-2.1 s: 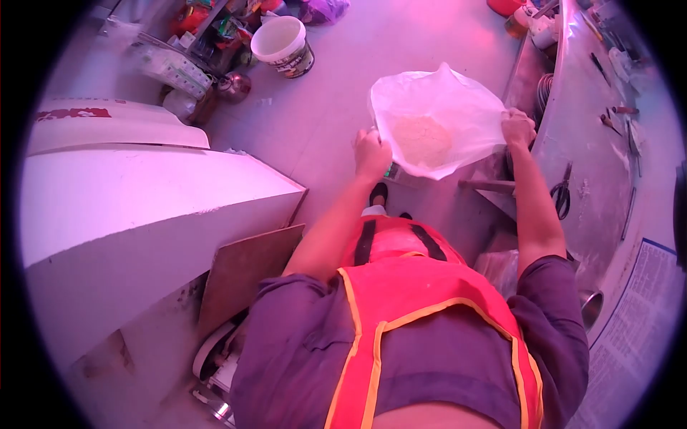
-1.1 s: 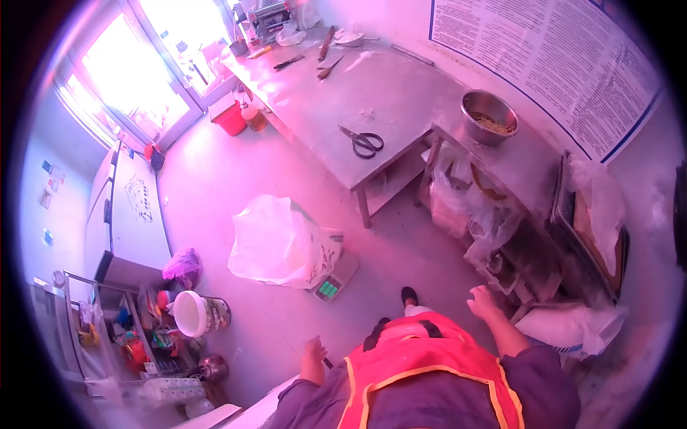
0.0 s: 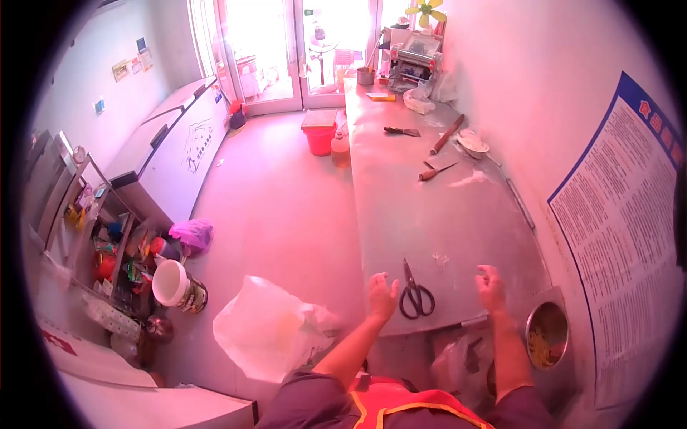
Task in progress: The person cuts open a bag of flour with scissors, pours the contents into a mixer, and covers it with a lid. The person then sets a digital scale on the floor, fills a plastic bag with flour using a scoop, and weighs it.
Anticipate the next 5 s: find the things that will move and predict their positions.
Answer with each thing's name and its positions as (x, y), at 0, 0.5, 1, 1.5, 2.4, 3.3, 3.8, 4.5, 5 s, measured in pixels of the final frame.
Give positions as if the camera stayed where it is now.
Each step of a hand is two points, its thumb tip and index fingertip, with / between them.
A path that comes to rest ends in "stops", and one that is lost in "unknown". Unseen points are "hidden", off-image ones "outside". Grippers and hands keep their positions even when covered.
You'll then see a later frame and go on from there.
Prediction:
white woven sack with dark print: (270, 330) (270, 330) (270, 330) (270, 330) (270, 330) (285, 320) (282, 313) stops
metal flour scoop: (472, 144) (472, 144) (476, 142) (469, 151) (352, 279) (253, 333) (333, 380) outside hidden
left hand: (396, 283)/(385, 276) (409, 245)/(401, 237) (416, 242)/(410, 230) (418, 241)/(411, 229) (259, 320)/(246, 308) (252, 372)/(252, 371) (247, 400)/(249, 403) outside outside
right hand: (481, 277)/(482, 268) (516, 192)/(520, 187) (493, 160)/(496, 158) (482, 174)/(487, 175) (417, 311)/(423, 306) (265, 329)/(264, 326) (367, 424)/(369, 414) outside unknown

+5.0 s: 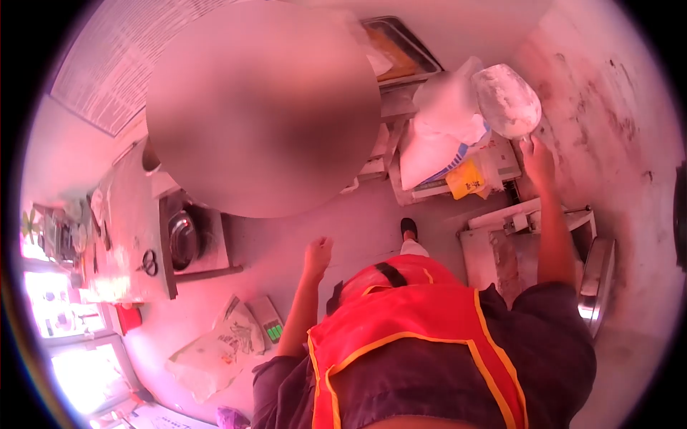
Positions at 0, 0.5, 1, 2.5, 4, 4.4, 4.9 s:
metal flour scoop: (508, 103) (489, 89) (503, 108) hidden (475, 109) (483, 105) (489, 90)
white flour bag with blue print: (442, 134) (453, 107) (451, 118) (469, 122) (458, 123) (454, 124) (445, 132)
left hand: (331, 238)/(329, 241) (474, 102)/(476, 98) (464, 86)/(463, 85) (451, 82)/(452, 76) (454, 98)/(454, 99) (454, 100)/(455, 100) (417, 127)/(421, 119)
right hand: (521, 140)/(524, 141) (509, 96)/(508, 97) (526, 118)/(527, 119) (448, 124)/(448, 123) (502, 127)/(501, 126) (509, 127)/(509, 125) (523, 115)/(522, 111)

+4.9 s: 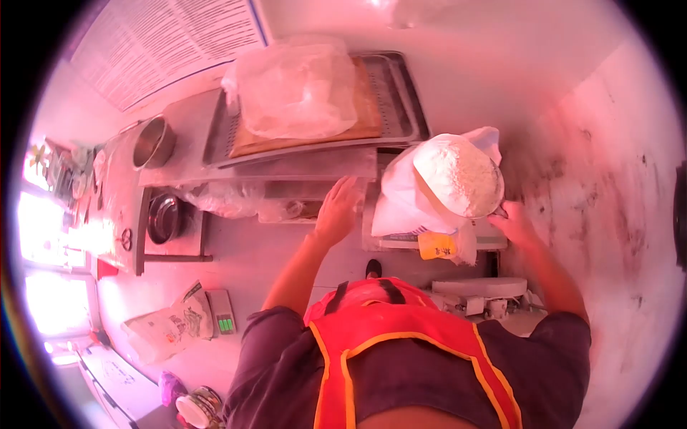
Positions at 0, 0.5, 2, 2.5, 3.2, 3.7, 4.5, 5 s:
metal flour scoop: (459, 177) (261, 231) (138, 333) (115, 336) (383, 156) (458, 176) hidden hidden
white flour bag with blue print: (419, 195) (419, 195) (419, 195) (419, 195) (419, 195) (419, 195) (435, 189) (437, 172)
left hand: (351, 207)/(359, 198) (233, 328)/(232, 319) (153, 358)/(157, 357) (150, 361)/(155, 359) (246, 277)/(250, 277) (397, 203)/(390, 207) (453, 162)/(446, 159) (465, 159)/(465, 153)
right hand: (490, 219)/(494, 211) (302, 254)/(310, 243) (141, 331)/(141, 330) (116, 323)/(117, 317) (404, 233)/(409, 242) (468, 174)/(468, 174) (453, 171)/(454, 162) (434, 154)/(439, 146)

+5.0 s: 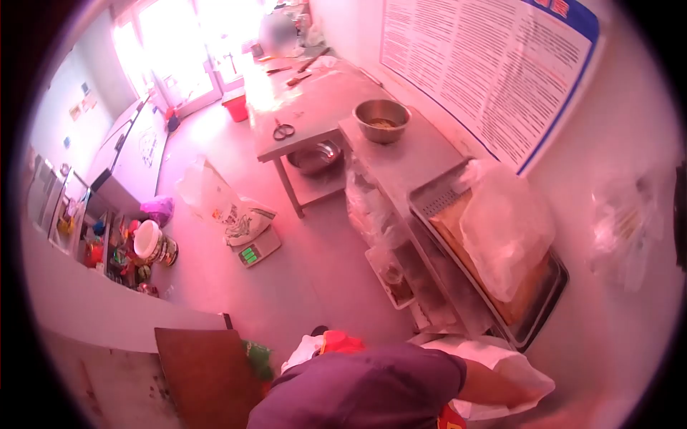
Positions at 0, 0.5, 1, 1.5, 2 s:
left hand: (530, 394)/(532, 389) (392, 272)/(398, 275) (186, 149)/(203, 148) (144, 203)/(148, 205) (121, 209)/(124, 210)
right hand: (520, 372)/(526, 368) (420, 275)/(428, 257) (284, 199)/(292, 191) (218, 146)/(223, 140) (160, 140)/(163, 134)

